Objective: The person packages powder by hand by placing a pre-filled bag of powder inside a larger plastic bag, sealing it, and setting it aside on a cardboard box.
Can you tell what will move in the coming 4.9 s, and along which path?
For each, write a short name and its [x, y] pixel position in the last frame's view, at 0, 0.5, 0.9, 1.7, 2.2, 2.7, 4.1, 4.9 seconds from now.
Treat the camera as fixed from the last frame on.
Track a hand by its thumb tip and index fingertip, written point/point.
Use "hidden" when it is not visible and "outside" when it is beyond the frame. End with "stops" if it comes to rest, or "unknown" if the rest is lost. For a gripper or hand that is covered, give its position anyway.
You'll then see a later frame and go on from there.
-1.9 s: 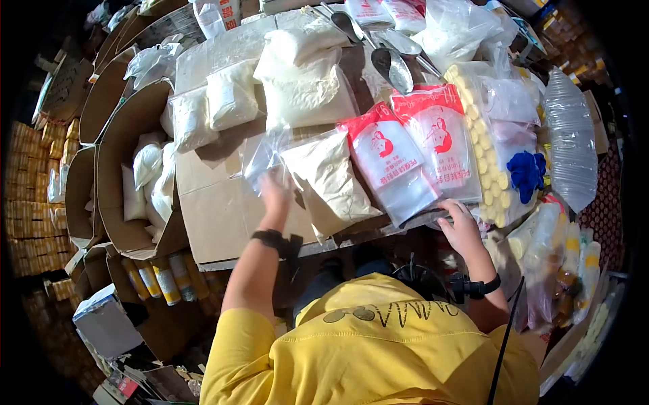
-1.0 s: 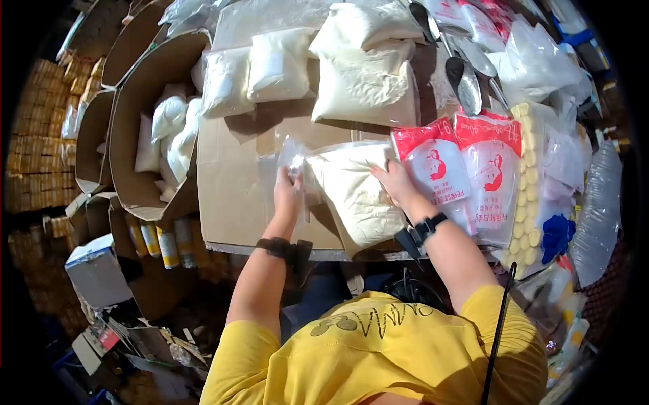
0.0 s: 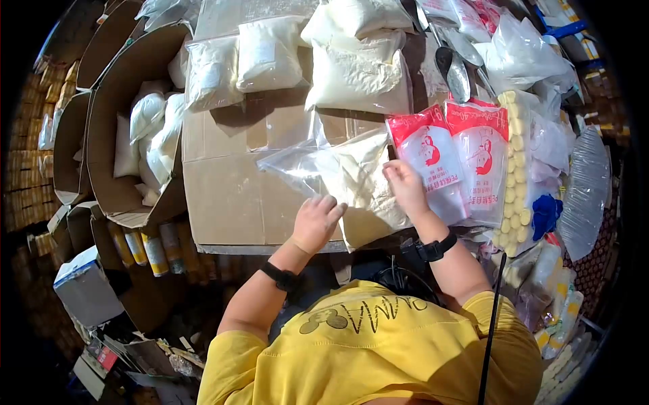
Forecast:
clear zip bag: [299, 162] [311, 129] [306, 122] [354, 177] [357, 185] [358, 189] [323, 113] [333, 133]
left hand: [336, 214]/[343, 207] [275, 154]/[271, 149] [299, 147]/[293, 143] [344, 227]/[337, 224] [348, 245]/[343, 242] [320, 188]/[320, 186] [304, 143]/[296, 141] [352, 166]/[351, 158]
right hand: [385, 174]/[384, 162] [354, 122]/[348, 115] [352, 127]/[348, 121] [404, 193]/[402, 185] [410, 213]/[407, 202] [408, 211]/[401, 200] [365, 123]/[364, 122] [377, 131]/[367, 134]

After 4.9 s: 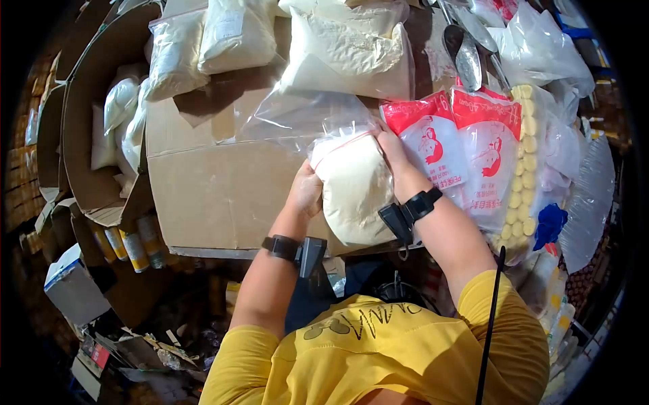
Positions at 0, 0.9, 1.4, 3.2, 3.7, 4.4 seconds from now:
bag of white powder: [355, 189] [332, 193] [331, 191] [321, 257] [311, 228] [317, 232]
clear zip bag: [312, 122] [286, 119] [280, 120] [315, 263] [310, 228] [316, 228]
left hand: [335, 164]/[335, 153] [292, 196]/[286, 189] [300, 198]/[295, 192] [251, 269]/[264, 243] [265, 232]/[271, 233] [267, 223]/[261, 224]
right hand: [368, 121]/[356, 124] [353, 147]/[352, 146] [350, 160]/[345, 150] [372, 244]/[370, 224] [363, 213]/[363, 204] [371, 254]/[368, 233]

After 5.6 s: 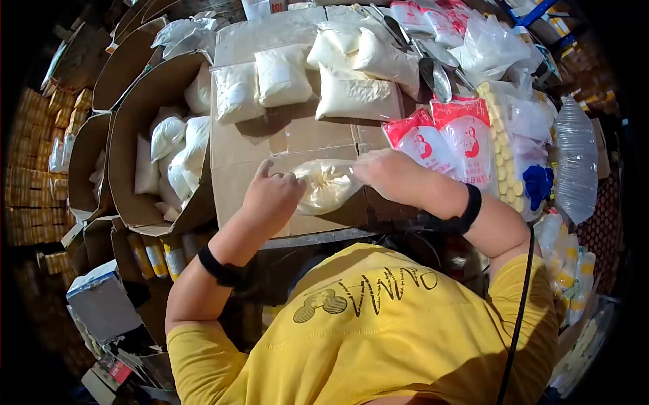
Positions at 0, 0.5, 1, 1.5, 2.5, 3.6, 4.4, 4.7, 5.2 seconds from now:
bag of white powder: [326, 186] [320, 185] [317, 187] [322, 191] [322, 181] [323, 181] [344, 188] [344, 187] [326, 180]
clear zip bag: [326, 186] [321, 184] [317, 187] [322, 191] [322, 178] [323, 178] [344, 186] [342, 185] [324, 176]
left hand: [288, 195]/[296, 186] [288, 209]/[288, 193] [269, 205]/[269, 201] [286, 219]/[273, 185] [291, 193]/[295, 189] [282, 182]/[282, 184] [365, 159]/[357, 152] [361, 161]/[354, 156] [275, 190]/[272, 188]
right hand: [366, 179]/[364, 175] [372, 167]/[351, 160] [368, 179]/[371, 172] [366, 199]/[353, 157] [360, 171]/[354, 169] [366, 155]/[362, 153] stops

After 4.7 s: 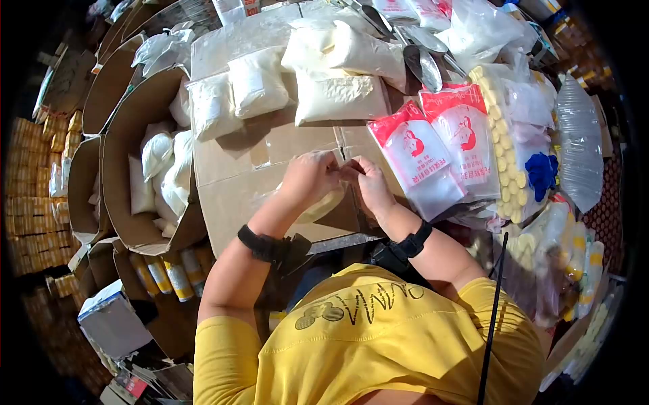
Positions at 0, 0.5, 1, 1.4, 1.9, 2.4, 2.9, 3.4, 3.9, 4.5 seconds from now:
bag of white powder: [322, 202] [304, 197] [303, 206] [304, 195] [283, 160] [227, 94] stops
clear zip bag: [320, 200] [301, 193] [303, 204] [305, 192] [281, 154] [227, 92] stops
clear zip bag: hidden hidden hidden hidden hidden hidden hidden [439, 191] [447, 191] [451, 147]
left hand: [337, 174]/[330, 169] [251, 212]/[247, 211] [283, 194]/[278, 184] [262, 211]/[256, 201] [274, 180]/[261, 161] [229, 116]/[224, 98] [370, 182]/[378, 162] [414, 190]/[430, 167] [414, 188]/[430, 167] [468, 174]/[459, 145]
right hand: [343, 169]/[341, 170] [341, 168]/[339, 169] [302, 187]/[295, 177] [372, 163]/[368, 157] [293, 184]/[284, 165] [306, 170]/[304, 164] [447, 192]/[443, 196] [451, 200]/[457, 193] [457, 205]/[461, 208] [458, 212]/[465, 209]

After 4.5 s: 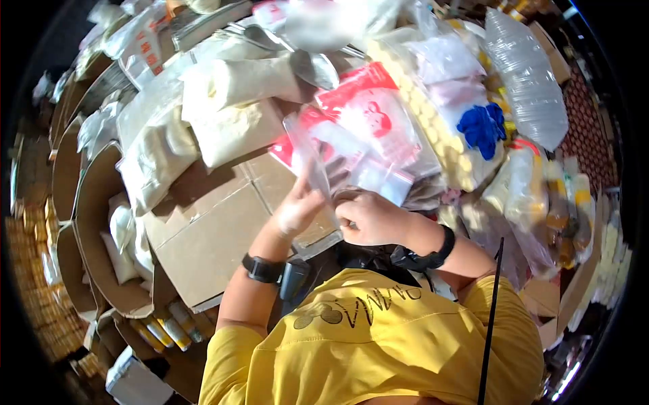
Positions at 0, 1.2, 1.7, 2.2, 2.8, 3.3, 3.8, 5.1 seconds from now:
clear zip bag: [309, 162] [189, 227] [179, 243] [192, 247] [215, 230] [217, 259] [185, 234] [186, 230]
bag of white powder: [251, 81] [251, 81] [251, 81] [251, 81] [251, 81] [250, 76] [232, 142] [238, 249]
left hand: [324, 190]/[327, 151] [198, 238]/[204, 238] [191, 243]/[197, 244] [202, 244]/[209, 251] [197, 242]/[195, 235] [193, 262]/[195, 264] [170, 232]/[170, 235] [215, 221]/[212, 220]
right hand: [346, 225]/[350, 220] [208, 240]/[205, 227] [198, 245]/[192, 237] [204, 249]/[209, 246] [262, 141]/[266, 145] [279, 70]/[285, 74] [254, 117]/[248, 111] [225, 234]/[223, 228]

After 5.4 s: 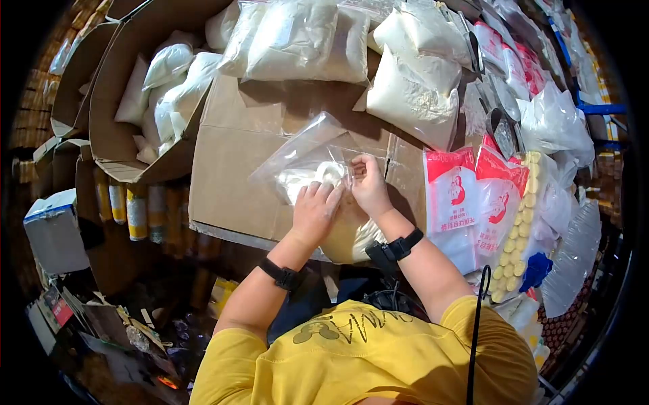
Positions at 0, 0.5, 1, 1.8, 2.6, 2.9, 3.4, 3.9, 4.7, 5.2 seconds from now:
clear zip bag: [304, 157] [320, 148] [315, 148] [319, 150] [331, 198] [341, 264] [359, 230] [347, 205] [348, 204] [352, 217]
bag of white powder: [343, 211] [338, 207] [334, 194] [327, 197] [342, 258] [352, 271] [368, 254] [351, 226] [352, 218] [359, 229]
left hand: [338, 200]/[340, 190] [302, 192]/[298, 193] [299, 180]/[296, 179] [300, 196]/[300, 196] [296, 235]/[307, 226] [286, 250]/[303, 242] [326, 252]/[319, 235] [325, 230]/[327, 224] [318, 235]/[319, 182] [308, 226]/[305, 210]
right hand: [348, 171]/[346, 166] [366, 164]/[365, 161] [361, 155]/[357, 156] [360, 178]/[349, 180] [376, 216]/[364, 213] [405, 226]/[392, 221] [407, 213]/[406, 224] [375, 229]/[372, 215] [375, 226]/[380, 178] [397, 211]/[390, 202]

